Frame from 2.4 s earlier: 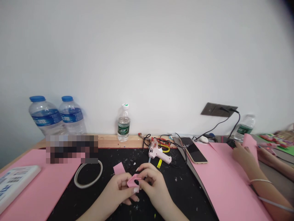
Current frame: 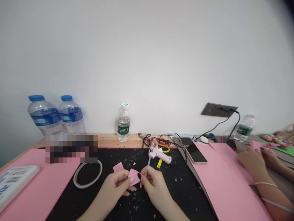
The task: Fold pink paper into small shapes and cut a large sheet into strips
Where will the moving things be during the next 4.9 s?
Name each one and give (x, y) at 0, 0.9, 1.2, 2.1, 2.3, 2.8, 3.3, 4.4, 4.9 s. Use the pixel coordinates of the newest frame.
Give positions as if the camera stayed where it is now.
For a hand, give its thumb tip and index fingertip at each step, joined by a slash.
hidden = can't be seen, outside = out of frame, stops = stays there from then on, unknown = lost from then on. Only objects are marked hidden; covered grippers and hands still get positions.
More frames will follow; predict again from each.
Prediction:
small folded pink paper: (134, 177) (134, 182) (131, 179) (135, 186) (134, 194) (136, 185) (135, 182) (136, 181) (136, 185)
left hand: (136, 177)/(136, 181) (140, 179)/(136, 186) (135, 174)/(135, 179) (139, 187)/(137, 190) (141, 200)/(136, 204) (140, 189)/(138, 192) (139, 187)/(137, 190) (140, 183)/(139, 188) (139, 186)/(137, 193)
right hand: (140, 175)/(140, 182) (142, 178)/(139, 184) (142, 182)/(133, 176) (142, 179)/(141, 178) (138, 188)/(144, 196) (146, 175)/(144, 181) (137, 184)/(136, 183) (144, 174)/(137, 176) (143, 180)/(142, 178)

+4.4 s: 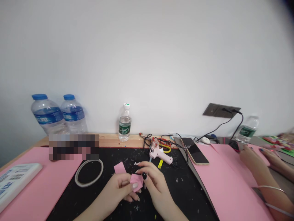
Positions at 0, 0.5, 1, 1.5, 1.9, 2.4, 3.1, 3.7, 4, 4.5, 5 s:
small folded pink paper: (137, 182) (137, 185) (137, 183) (137, 187) (134, 181) (137, 181) (138, 187) (137, 183) (137, 179) (135, 173) (136, 176)
left hand: (141, 183)/(140, 189) (140, 186)/(138, 194) (140, 183)/(138, 190) (141, 186)/(139, 194) (139, 181)/(139, 188) (139, 180)/(140, 186) (140, 183)/(138, 194) (141, 185)/(136, 191) (136, 173)/(140, 180) (136, 173)/(135, 166) (138, 176)/(137, 169)
right hand: (145, 174)/(138, 177) (144, 180)/(143, 178) (144, 175)/(144, 179) (140, 182)/(140, 186) (142, 182)/(135, 184) (145, 173)/(141, 175) (138, 180)/(146, 189) (141, 175)/(143, 187) (139, 177)/(141, 182) (140, 175)/(134, 173) (139, 177)/(136, 182)

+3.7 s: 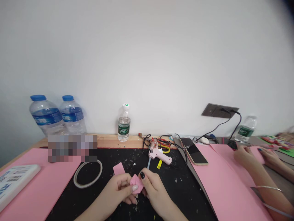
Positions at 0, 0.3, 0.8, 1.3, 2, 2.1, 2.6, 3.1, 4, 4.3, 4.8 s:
small folded pink paper: (136, 184) (136, 180) (134, 173) (135, 176) (133, 180) (133, 180) (130, 177) (134, 193) (136, 195) (135, 194) (136, 189)
left hand: (140, 185)/(135, 191) (135, 173)/(139, 180) (135, 173)/(134, 167) (137, 176)/(136, 170) (137, 176)/(139, 184) (137, 176)/(138, 184) (135, 174)/(136, 179) (142, 192)/(140, 201) (140, 194)/(136, 208) (141, 191)/(134, 206) (140, 187)/(136, 200)
right hand: (140, 175)/(142, 187) (138, 178)/(140, 182) (139, 176)/(133, 173) (138, 177)/(135, 182) (141, 177)/(136, 178) (141, 178)/(134, 176) (143, 185)/(131, 174) (140, 183)/(141, 192) (135, 187)/(132, 189) (137, 185)/(130, 190) (142, 178)/(134, 183)

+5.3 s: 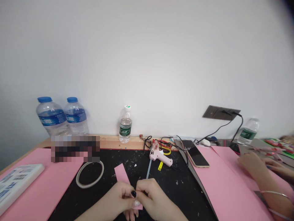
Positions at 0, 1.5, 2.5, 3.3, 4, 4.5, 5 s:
small folded pink paper: (137, 203) (133, 181) (137, 192) (136, 180) (138, 181) (137, 184) (135, 184)
left hand: (143, 201)/(141, 211) (138, 179)/(137, 188) (139, 191)/(140, 199) (137, 179)/(138, 181) (135, 180)/(139, 181) (139, 184)/(138, 184) (136, 181)/(132, 182)
right hand: (137, 191)/(143, 201) (141, 182)/(131, 179) (140, 185)/(145, 197) (140, 178)/(138, 180) (143, 178)/(141, 181) (140, 182)/(137, 184) (139, 181)/(137, 183)

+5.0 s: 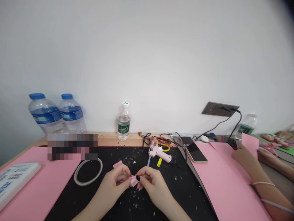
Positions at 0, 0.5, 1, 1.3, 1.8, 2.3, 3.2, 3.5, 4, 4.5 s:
small folded pink paper: (134, 180) (135, 178) (137, 173) (136, 175) (135, 175) (136, 175) (135, 176) (136, 174) (136, 175) (134, 177)
left hand: (135, 178)/(130, 178) (133, 176)/(132, 175) (133, 176)/(137, 175) (135, 180)/(137, 179) (133, 179)/(136, 180) (134, 179)/(136, 178) (133, 174)/(131, 177) (134, 174)/(133, 176) (137, 181)/(136, 181) (136, 185)/(134, 185)
right hand: (137, 178)/(135, 180) (140, 175)/(139, 176) (141, 175)/(142, 169) (140, 175)/(137, 173) (138, 176)/(131, 174) (137, 173)/(133, 175) (138, 174)/(139, 174) (141, 170)/(140, 171) (138, 175)/(142, 171) (136, 175)/(136, 176)

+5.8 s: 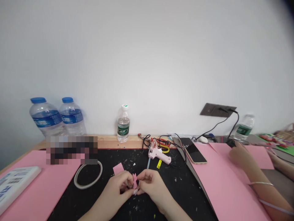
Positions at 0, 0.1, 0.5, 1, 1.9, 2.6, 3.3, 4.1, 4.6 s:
left hand: (133, 190)/(134, 191) (133, 189)/(133, 190) (134, 188)/(133, 190) (134, 183)/(134, 190) (131, 189)/(133, 193) (135, 181)/(133, 190) (137, 179)/(133, 188) (134, 175)/(129, 187) (135, 177)/(130, 191)
right hand: (136, 184)/(135, 182) (136, 183)/(136, 182) (136, 183)/(137, 182) (140, 183)/(142, 189) (139, 189)/(140, 194) (139, 185)/(138, 190) (135, 182)/(137, 189) (137, 181)/(137, 187) (135, 183)/(137, 189)

